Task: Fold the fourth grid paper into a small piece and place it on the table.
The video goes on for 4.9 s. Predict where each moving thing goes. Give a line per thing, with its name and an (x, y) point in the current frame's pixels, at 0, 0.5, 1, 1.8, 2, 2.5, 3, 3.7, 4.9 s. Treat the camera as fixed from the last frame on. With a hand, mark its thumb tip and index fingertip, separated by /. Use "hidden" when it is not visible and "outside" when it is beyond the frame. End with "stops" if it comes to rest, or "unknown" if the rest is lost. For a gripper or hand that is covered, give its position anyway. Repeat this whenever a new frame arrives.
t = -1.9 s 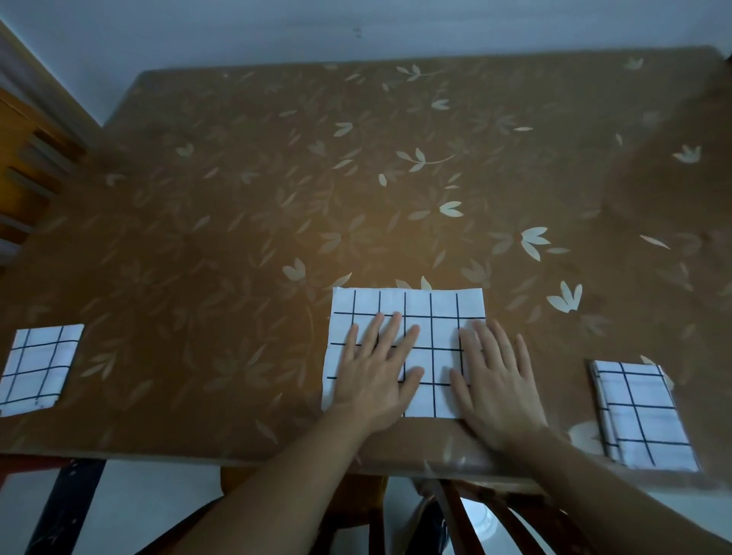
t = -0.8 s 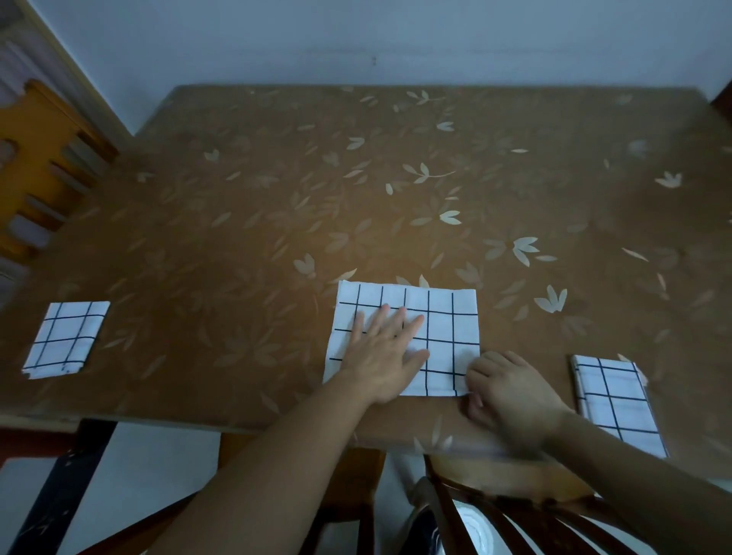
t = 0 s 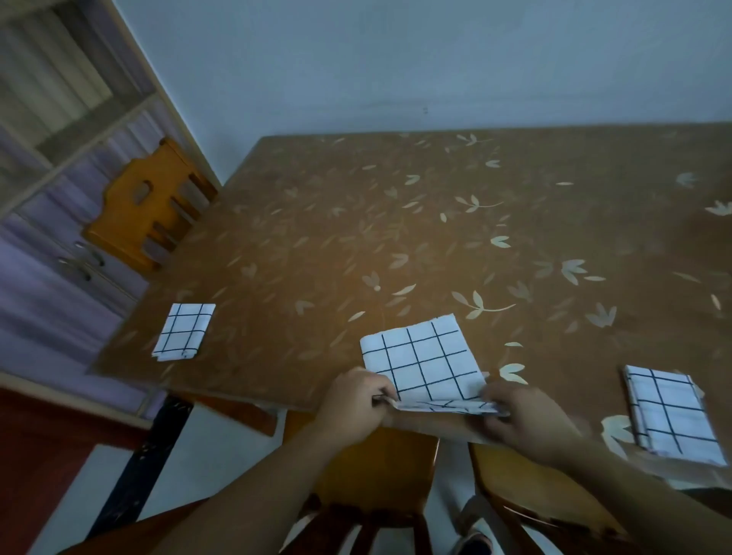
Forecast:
white grid-patterned paper: (426, 366) (440, 373) (425, 371) (428, 382) (430, 384) (426, 373) (426, 383) (426, 380) (443, 379)
left hand: (388, 403)/(399, 401) (392, 376)/(390, 381) (372, 365)/(373, 369) (408, 384)/(414, 359) (429, 397)/(435, 361) (429, 399)/(425, 359) (436, 421)/(425, 397) (438, 413)/(428, 389) (427, 398)/(433, 397)
right hand: (481, 415)/(477, 413) (483, 393)/(476, 383) (466, 380)/(465, 388) (466, 397)/(481, 412) (471, 391)/(484, 397) (421, 389)/(429, 353) (448, 397)/(461, 373) (461, 423)/(470, 411) (470, 415)/(467, 410)

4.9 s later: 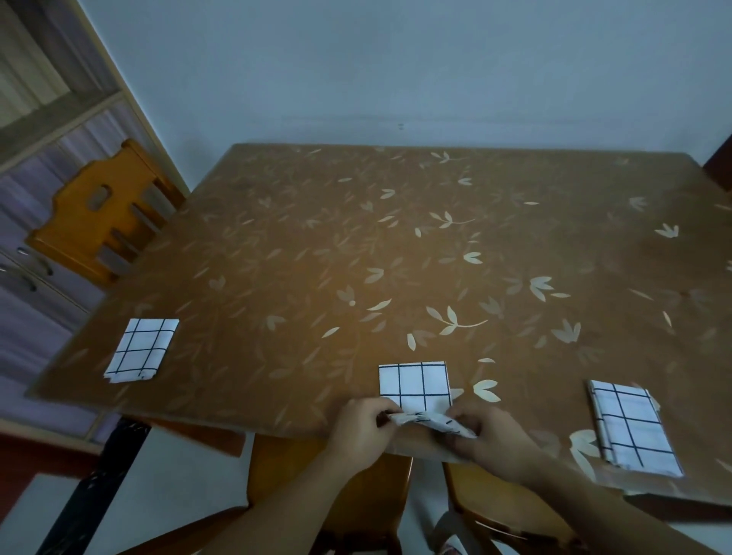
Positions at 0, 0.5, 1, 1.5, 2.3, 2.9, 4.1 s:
white grid-patterned paper: (419, 398) (416, 402) (416, 401) (422, 395) (409, 392) (299, 365) (263, 369)
left hand: (402, 418)/(408, 416) (393, 397)/(373, 416) (404, 395)/(399, 378) (418, 402)/(416, 367) (383, 405)/(363, 364) (254, 375)/(260, 370) (139, 405)/(150, 371)
right hand: (446, 436)/(442, 430) (440, 403)/(435, 405) (437, 391)/(442, 402) (418, 414)/(420, 383) (418, 405)/(430, 399) (280, 348)/(306, 324) (208, 396)/(234, 358)

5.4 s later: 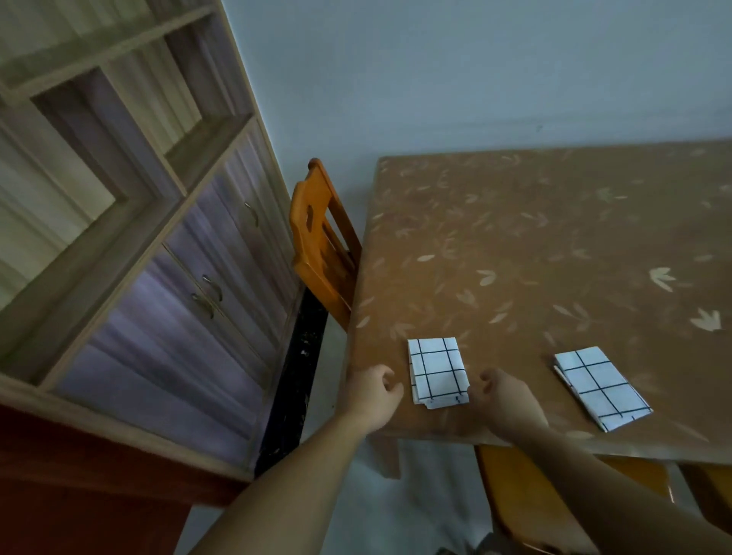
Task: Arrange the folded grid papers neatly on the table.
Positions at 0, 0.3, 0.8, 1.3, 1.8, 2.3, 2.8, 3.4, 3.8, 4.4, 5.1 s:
white grid-patterned paper: (602, 388) (602, 388) (602, 388) (602, 388) (602, 388) (602, 388) (602, 388) (638, 379) (658, 393) (654, 392) (665, 393)
white grid-patterned paper: (438, 372) (438, 372) (415, 379) (412, 372) stops
left hand: (403, 382)/(393, 370) (418, 381)/(411, 372) (392, 391)/(391, 383) (404, 371)/(405, 351) (632, 459)/(615, 425) outside/(719, 459) (623, 409)/(592, 394) (638, 395)/(627, 377) (656, 423)/(638, 359) (640, 400)/(613, 372) outside
right hand: (474, 388)/(481, 385) (464, 384)/(467, 389) (436, 399)/(435, 409) (512, 385)/(535, 364) outside outside outside/(731, 405) (666, 383)/(671, 395) (672, 392)/(655, 365) (672, 389)/(670, 359) outside

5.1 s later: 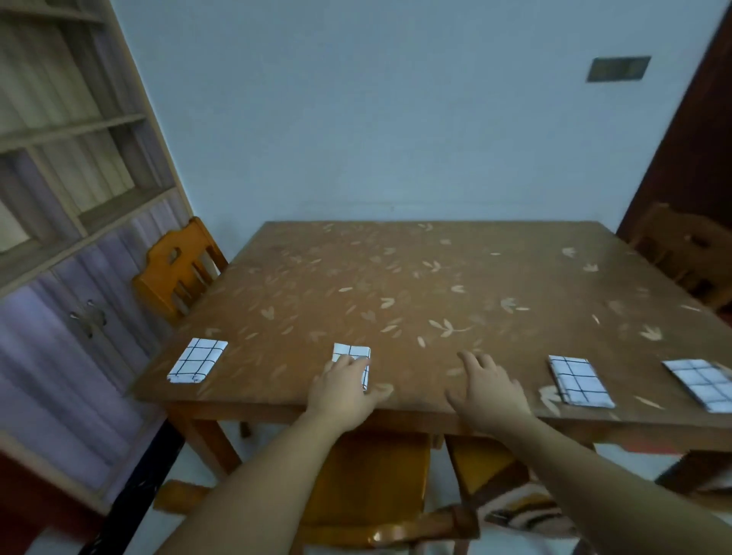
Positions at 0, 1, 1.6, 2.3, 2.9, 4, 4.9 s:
white grid-patterned paper: (581, 381) (581, 381) (575, 381) (486, 375) stops
left hand: (380, 383)/(370, 355) (575, 376)/(548, 363) (565, 387)/(557, 391) (468, 386)/(466, 384) (574, 379)/(565, 356) outside (709, 394)/(699, 394)
right hand: (443, 381)/(459, 344) (635, 377)/(649, 365) (603, 390)/(601, 394) (508, 378)/(505, 381) (651, 374)/(646, 360) outside outside

